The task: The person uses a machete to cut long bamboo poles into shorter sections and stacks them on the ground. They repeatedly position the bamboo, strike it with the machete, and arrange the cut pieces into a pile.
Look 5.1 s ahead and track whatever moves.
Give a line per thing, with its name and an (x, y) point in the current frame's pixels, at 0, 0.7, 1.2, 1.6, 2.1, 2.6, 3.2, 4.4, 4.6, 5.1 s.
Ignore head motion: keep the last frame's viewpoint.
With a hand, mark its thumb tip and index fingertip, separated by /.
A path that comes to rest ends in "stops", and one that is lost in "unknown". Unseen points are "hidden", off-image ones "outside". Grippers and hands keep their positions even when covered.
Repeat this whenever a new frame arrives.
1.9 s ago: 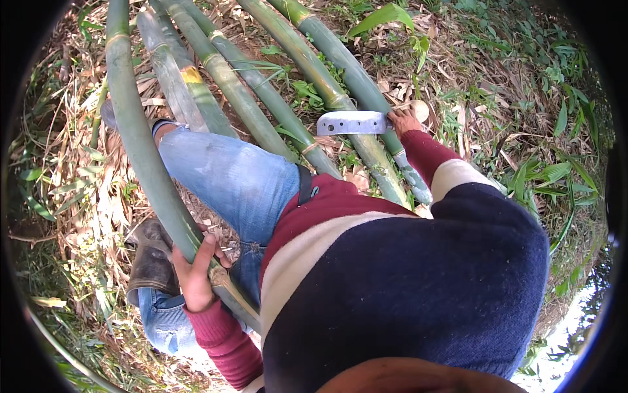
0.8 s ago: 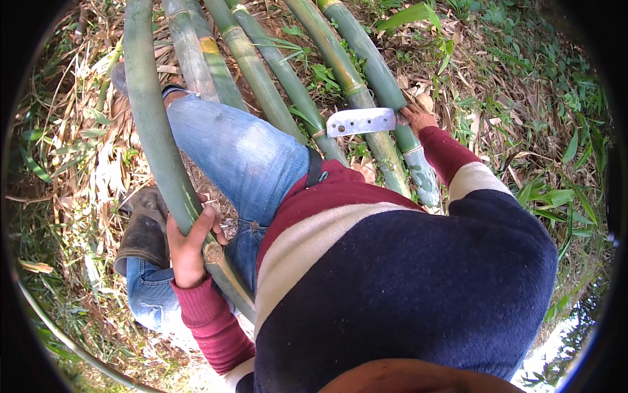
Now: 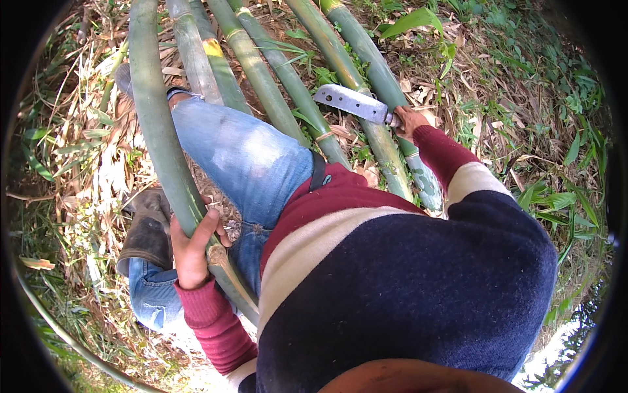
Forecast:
machete with perforated blade and wooden handle: (365, 108) (281, 95) (266, 79) stops
long green bamboo pole: (180, 189) (185, 188) (178, 179) (196, 182) (198, 175) (203, 165) (200, 163) (121, 163) (128, 159) (129, 165)
left hand: (213, 211)/(208, 202) (217, 211)/(211, 199) (218, 216)/(211, 212) (226, 201)/(211, 198) (235, 213)/(233, 204) (234, 193)/(221, 187) (235, 195)/(225, 194) (155, 191)/(128, 184) (156, 188)/(121, 176) (159, 191)/(140, 167)
right hand: (399, 129)/(397, 111) (305, 131)/(310, 107) (200, 137)/(137, 151) (187, 130)/(174, 141) (177, 130)/(171, 134) (181, 122)/(169, 124) (182, 131)/(167, 131) (108, 138)/(98, 139) (114, 135)/(105, 132) (144, 125)/(116, 108)

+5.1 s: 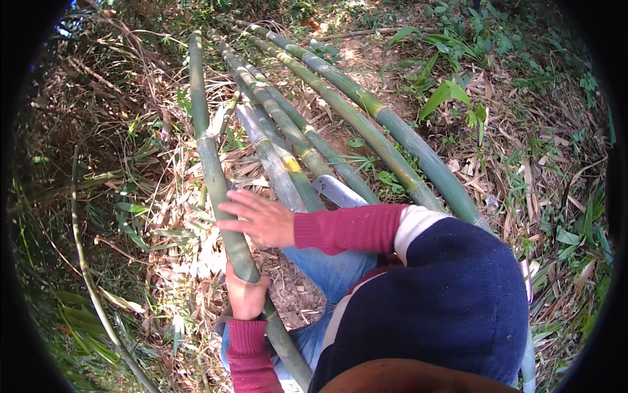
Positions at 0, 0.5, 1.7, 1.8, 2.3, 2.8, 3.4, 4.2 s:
long green bamboo pole: (240, 257) (239, 273) (235, 372) (222, 357) (214, 356) (198, 328) (202, 342) (206, 360)
left hand: (264, 278)/(249, 259) (268, 267)/(244, 257) (242, 391)/outside (237, 385)/(240, 388) (220, 375)/(221, 379) (229, 367)/(215, 374) (230, 373)/(214, 370) (223, 367)/(208, 366)
right hand: (252, 232)/(231, 219) (364, 218)/(372, 185) (149, 213)/(156, 221) (150, 223)/(157, 230) (350, 200)/(350, 174) (380, 223)/(382, 202) (360, 202)/(372, 199) (348, 198)/(369, 189)

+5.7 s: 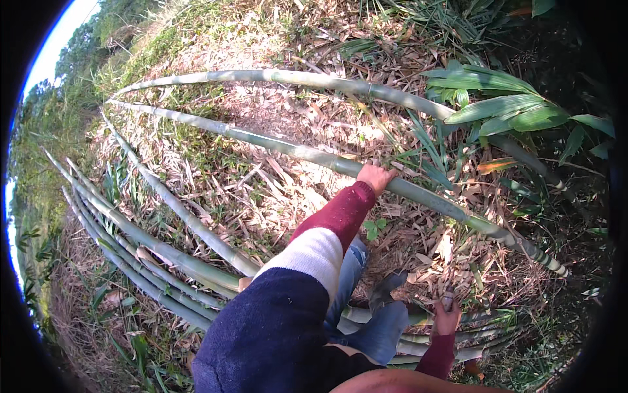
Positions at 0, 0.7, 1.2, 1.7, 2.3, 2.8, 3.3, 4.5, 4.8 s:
machete with perforated blade and wooden handle: (448, 295) (423, 275) (374, 315) (271, 221) (349, 202) (346, 187) (354, 185) (324, 202) (259, 234)
long green bamboo pole: (339, 164) (423, 140) (423, 140) (423, 140) (423, 140) (423, 140) (424, 132) (439, 117) (420, 106)
left hand: (386, 180)/(391, 172) (256, 153)/(256, 139) (363, 93)/(379, 80) (382, 83)/(399, 85) (338, 99)/(354, 96) (383, 129)/(390, 118) (416, 142)/(414, 141) (467, 137)/(464, 134) (453, 128)/(459, 125)
right hand: (440, 300)/(444, 301) (395, 292)/(401, 306) (352, 312)/(349, 318) (257, 202)/(243, 216) (330, 186)/(326, 182) (329, 176)/(327, 172) (336, 175)/(331, 174) (301, 180)/(295, 183) (247, 205)/(243, 210)

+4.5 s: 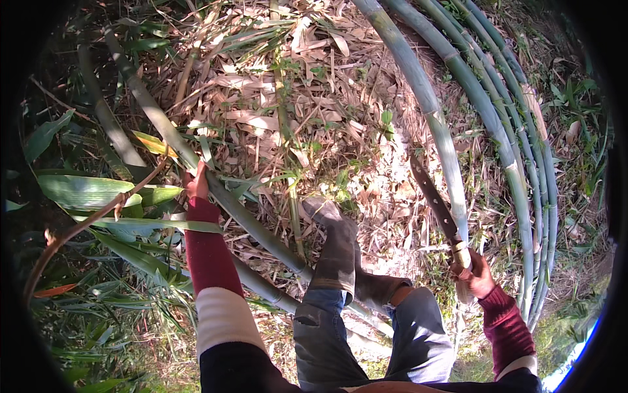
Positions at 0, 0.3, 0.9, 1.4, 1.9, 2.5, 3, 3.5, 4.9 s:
machete with perforated blade and wooden handle: (444, 218) (499, 228) (431, 243) (483, 250) (507, 237) (502, 255) (497, 271) (454, 275) hidden
long green bamboo pole: (228, 201) (241, 217) hidden hidden hidden hidden hidden hidden hidden
left hand: (200, 158)/(202, 161) (211, 173)/(199, 170) (279, 238)/(250, 228) (308, 287)/(295, 276) (424, 235)/(411, 206) (474, 131)/(453, 89) (451, 127)/(428, 86) (389, 146)/(369, 121) (496, 127)/(484, 84)
right hand: (455, 266)/(454, 259) (489, 262)/(492, 256) (447, 283)/(454, 264) (478, 269)/(478, 256) (504, 257)/(497, 257) (447, 303)/(448, 296) (492, 287)/(488, 279) (451, 295)/(451, 288) (447, 300)/(443, 294)

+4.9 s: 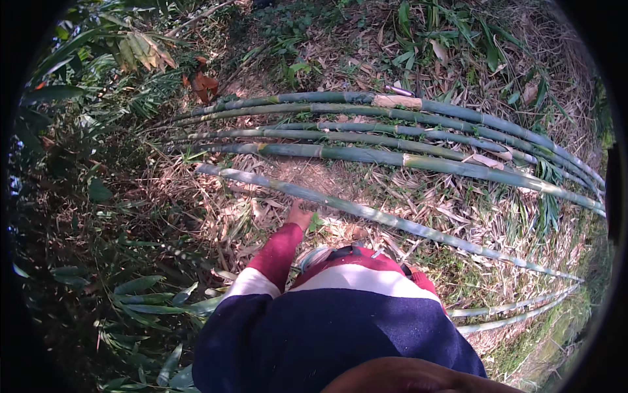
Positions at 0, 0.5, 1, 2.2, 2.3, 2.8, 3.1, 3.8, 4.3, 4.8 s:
machete with perforated blade and wooden handle: hidden hidden hidden hidden hidden hidden hidden hidden (398, 259) (392, 339)
left hand: (306, 215)/(296, 204) (297, 255)/(287, 249) (307, 241)/(301, 235) (301, 241)/(295, 234) (300, 241)/(293, 235) (305, 246)/(297, 238) (302, 243)/(295, 236) (298, 237)/(293, 230) (292, 226)/(290, 218) (341, 205)/(342, 195)
right hand: (401, 274)/(403, 272) (410, 271)/(413, 270) (408, 270)/(412, 270) (404, 270)/(411, 272) (401, 267)/(409, 270) (402, 266)/(407, 268) (396, 262)/(400, 264) (396, 265)/(399, 263) (387, 278)/(392, 275) (382, 337)/(381, 341)

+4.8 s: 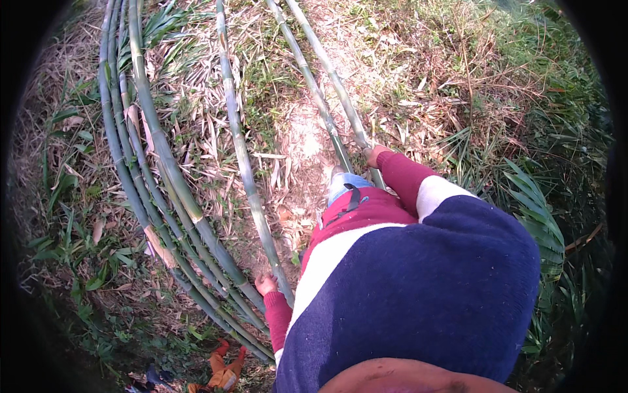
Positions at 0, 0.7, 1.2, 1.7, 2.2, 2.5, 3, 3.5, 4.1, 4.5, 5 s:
machete with perforated blade and wooden handle: (365, 145) (377, 154) (392, 94) (425, 83) (409, 35) (401, 18) hidden hidden hidden outside outside
left hand: (267, 271)/(260, 272) (258, 149)/(246, 142) (276, 100)/(271, 100) (270, 42)/(266, 43) (264, 32)/(252, 34) outside outside outside/(303, 2) (321, 18)/(310, 21) (310, 29)/(302, 35) (303, 37)/(308, 46)
right hand: (367, 162)/(373, 157) (376, 160)/(386, 162) (392, 94)/(403, 106) (416, 83)/(425, 93) (399, 49)/(406, 56) (398, 23)/(399, 27) (396, 40)/(397, 44) (404, 29)/(404, 33) (383, 6)/(387, 9) outside outside

